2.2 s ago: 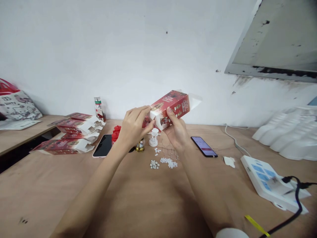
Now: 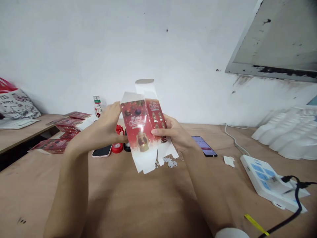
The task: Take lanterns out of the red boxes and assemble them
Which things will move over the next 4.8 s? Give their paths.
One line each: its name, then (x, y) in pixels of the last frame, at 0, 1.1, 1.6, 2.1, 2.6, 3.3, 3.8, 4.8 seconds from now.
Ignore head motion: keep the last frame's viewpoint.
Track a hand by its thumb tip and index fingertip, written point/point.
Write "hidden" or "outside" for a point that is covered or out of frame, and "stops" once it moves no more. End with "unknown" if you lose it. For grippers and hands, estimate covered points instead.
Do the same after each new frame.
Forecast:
red printed lantern box: (143, 127) (93, 123) (71, 142) (53, 159) stops
white mini lantern: (153, 137) (153, 137) (153, 137) (153, 138) (151, 143) (141, 152) (144, 154) (145, 157)
left hand: (132, 138)/(138, 110) (93, 136)/(86, 125) unknown
right hand: (152, 131)/(149, 118) (155, 124)/(151, 123) (152, 139)/(150, 127) (155, 140)/(153, 133) (157, 149)/(161, 137) (154, 160)/(152, 160) (161, 149)/(159, 157) (160, 149)/(160, 156)

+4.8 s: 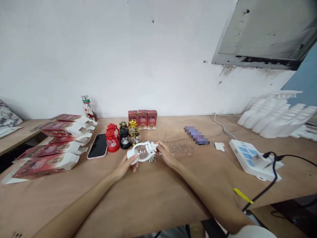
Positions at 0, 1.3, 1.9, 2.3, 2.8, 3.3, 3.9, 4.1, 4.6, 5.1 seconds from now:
white mini lantern: (142, 152) (128, 155) (139, 162) (140, 163) (138, 161) (138, 160) (138, 160) (138, 160) (139, 159) (136, 156)
left hand: (139, 155)/(138, 161) (135, 153)/(132, 147) (139, 163)/(142, 154) (141, 165)/(142, 158) (136, 164)/(139, 156) (138, 162)/(140, 155) (138, 161)/(139, 155) (136, 160)/(139, 154) (137, 160)/(140, 154) (135, 157)/(136, 151)
right hand: (156, 143)/(156, 150) (169, 139)/(167, 141) (148, 161)/(146, 162) (147, 161)/(148, 165) (157, 145)/(158, 149) (150, 156)/(147, 157) (144, 162)/(143, 163) (144, 162)/(143, 166) (147, 162)/(145, 167) (158, 155)/(156, 157)

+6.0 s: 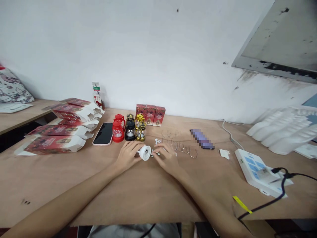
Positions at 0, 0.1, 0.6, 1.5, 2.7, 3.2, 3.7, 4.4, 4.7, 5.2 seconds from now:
right hand: (154, 152)/(154, 153) (151, 154)/(150, 155) (150, 155)/(148, 157) (149, 155)/(150, 155) (151, 154)/(149, 155) (151, 154)/(152, 155) (154, 154)/(154, 157) (156, 151)/(154, 152) (158, 151)/(154, 149) (156, 153)/(150, 151)

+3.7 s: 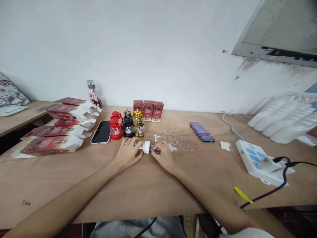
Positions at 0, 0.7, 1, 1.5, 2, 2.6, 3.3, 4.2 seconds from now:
white mini lantern: (144, 147) (145, 144) (145, 144) (145, 146) (144, 147) (130, 139) (116, 137) (116, 137)
left hand: (141, 151)/(143, 145) (143, 149)/(142, 140) (142, 149)/(143, 140) (143, 150)/(143, 142) (143, 151)/(142, 142) (131, 141)/(137, 143) (134, 147)/(140, 148) (144, 160)/(149, 156)
right hand: (153, 150)/(153, 153) (155, 147)/(153, 148) (156, 147)/(153, 146) (154, 149)/(149, 147) (155, 145)/(152, 148) (152, 150)/(149, 149) (148, 154)/(146, 153) (148, 154)/(146, 151)

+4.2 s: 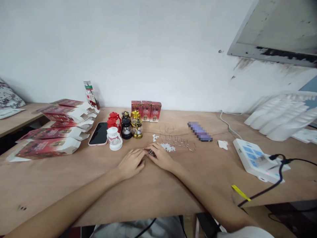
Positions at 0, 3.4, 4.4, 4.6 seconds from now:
red printed lantern box: (156, 112) (156, 112) (143, 109) (144, 112)
left hand: (143, 161)/(148, 156) outside (146, 122)/(142, 96) (147, 123)/(142, 101)
right hand: (147, 154)/(145, 152) (157, 117)/(158, 108) (148, 101)/(147, 93) (150, 102)/(148, 98)

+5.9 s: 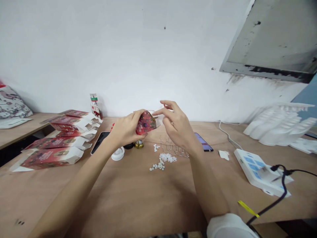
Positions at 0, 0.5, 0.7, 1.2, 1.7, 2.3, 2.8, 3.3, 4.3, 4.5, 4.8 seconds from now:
red printed lantern box: (146, 123) (146, 123) (146, 123) (148, 126) (148, 126) (137, 119) (125, 107) hidden (132, 106) (133, 108) (131, 110)
gold mini lantern: hidden hidden hidden hidden hidden (156, 115) (167, 120) (150, 142) stops
left hand: (144, 131)/(146, 113) (143, 131)/(147, 113) (143, 130)/(147, 113) (144, 132)/(152, 115) (145, 133)/(154, 115) (137, 130)/(142, 106) (127, 118)/(123, 98) unknown
right hand: (165, 116)/(152, 116) (162, 116)/(162, 126) (161, 120)/(157, 123) (162, 123)/(154, 121) (159, 123)/(156, 127) (168, 111)/(168, 116) (180, 108)/(183, 112) (151, 131)/(152, 132) (150, 119)/(155, 112) (150, 121)/(156, 112) (145, 125)/(147, 115)

